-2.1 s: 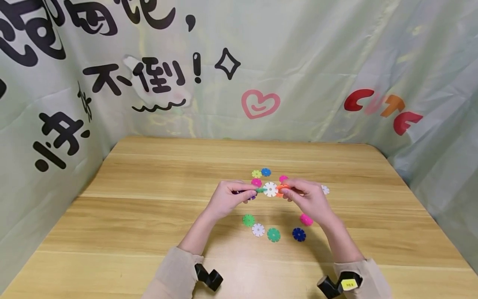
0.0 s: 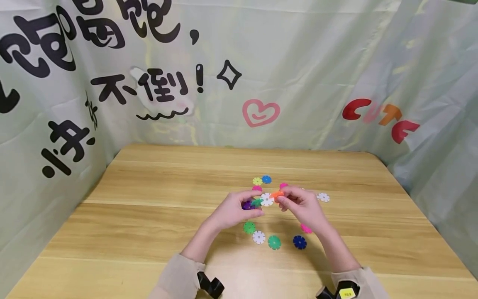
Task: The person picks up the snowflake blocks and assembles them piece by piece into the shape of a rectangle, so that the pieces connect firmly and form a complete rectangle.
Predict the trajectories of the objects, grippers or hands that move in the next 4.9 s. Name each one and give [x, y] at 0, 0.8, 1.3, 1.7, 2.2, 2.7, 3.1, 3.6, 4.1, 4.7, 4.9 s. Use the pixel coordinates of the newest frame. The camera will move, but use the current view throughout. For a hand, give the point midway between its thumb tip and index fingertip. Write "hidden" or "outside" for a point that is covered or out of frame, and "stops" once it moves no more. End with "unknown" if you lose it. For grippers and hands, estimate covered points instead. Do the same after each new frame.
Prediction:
multicolored snowflake block chain: [258, 202] [257, 204] [250, 196] [247, 194] [250, 198] [250, 200] [251, 200] stops
dark blue snowflake block: hidden hidden hidden hidden [315, 213] [315, 213] [314, 213] [312, 214] [302, 199] [285, 190] [281, 191]
left hand: [269, 203] [271, 203] [264, 195] [260, 192] [264, 196] [265, 198] [265, 198] [267, 199] [267, 199] stops
right hand: [282, 200] [279, 203] [290, 193] [291, 195] [314, 199] [320, 210] [319, 215] [317, 213] [307, 200] [288, 189] [284, 190]

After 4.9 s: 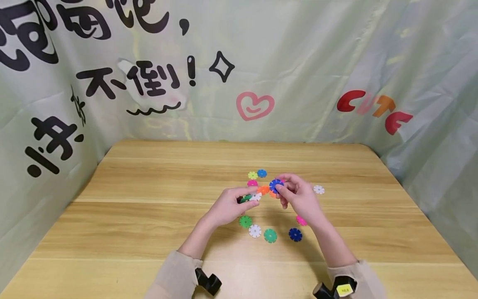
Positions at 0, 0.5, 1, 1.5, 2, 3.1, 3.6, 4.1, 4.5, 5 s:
dark blue snowflake block: [276, 186] [274, 190] [275, 194] [275, 194] [274, 197] [274, 191] [268, 191] [265, 190] [261, 188] [256, 184]
left hand: [265, 196] [265, 201] [266, 204] [266, 204] [266, 205] [267, 198] [270, 195] [269, 193] [265, 188] [259, 184]
right hand: [280, 184] [277, 188] [278, 192] [278, 193] [277, 195] [277, 189] [274, 191] [273, 190] [284, 184] [304, 187]

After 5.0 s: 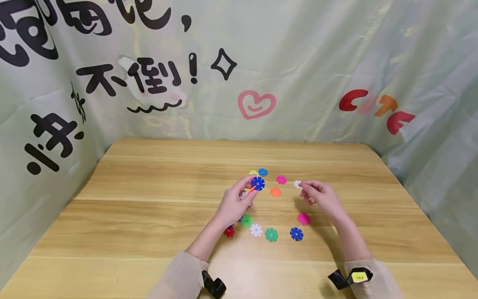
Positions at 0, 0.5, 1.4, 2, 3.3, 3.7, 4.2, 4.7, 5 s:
pink snowflake block: [304, 218] [304, 218] [305, 219] [303, 218] [272, 186] [268, 188] stops
right hand: [306, 186] [309, 206] [307, 221] [305, 220] [276, 192] [271, 192] stops

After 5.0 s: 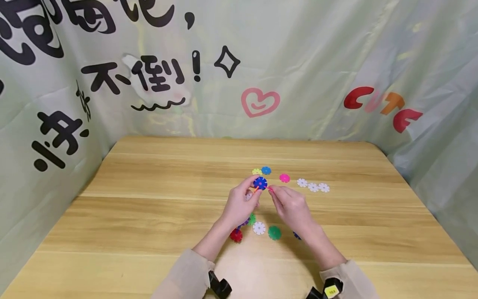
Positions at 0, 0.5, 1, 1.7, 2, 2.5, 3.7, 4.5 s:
dark blue snowflake block: [260, 184] [261, 185] [258, 183] [257, 183] [255, 185] [249, 182] [246, 181] [250, 183]
pink snowflake block: [270, 189] [270, 190] [271, 189] [269, 189] [267, 189] [260, 186] [257, 184] [261, 187]
teal green snowflake block: [275, 233] [275, 233] [275, 233] [275, 233] [275, 233] [275, 233] [276, 224] [279, 190]
right hand: [272, 190] [272, 193] [274, 192] [273, 192] [271, 193] [274, 201] [278, 229] [282, 195]

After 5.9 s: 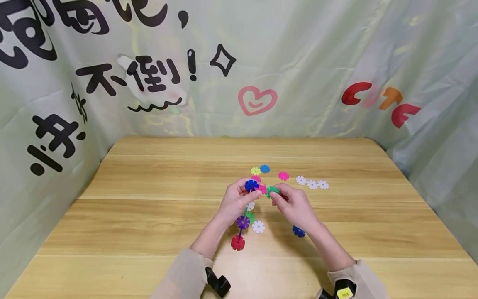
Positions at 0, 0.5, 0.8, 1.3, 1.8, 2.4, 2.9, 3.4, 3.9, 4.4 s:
multicolored snowflake block chain: [249, 207] [248, 207] [247, 207] [246, 209] [240, 204] stops
dark blue snowflake block: [252, 185] [252, 185] [251, 185] [248, 186] [240, 181] stops
pink snowflake block: [261, 189] [261, 189] [261, 189] [258, 190] [250, 184] stops
teal green snowflake block: [273, 192] [271, 192] [271, 192] [269, 192] [261, 186] stops
white snowflake block: [258, 227] [258, 227] [258, 227] [258, 227] [258, 227] [258, 227] [261, 224] [263, 219] [271, 194] [273, 191]
left hand: [265, 190] [265, 191] [264, 190] [265, 190] [258, 184] stops
right hand: [274, 197] [273, 197] [273, 198] [274, 198] [268, 205] [261, 227] [264, 228] [267, 220] [276, 199] [277, 193]

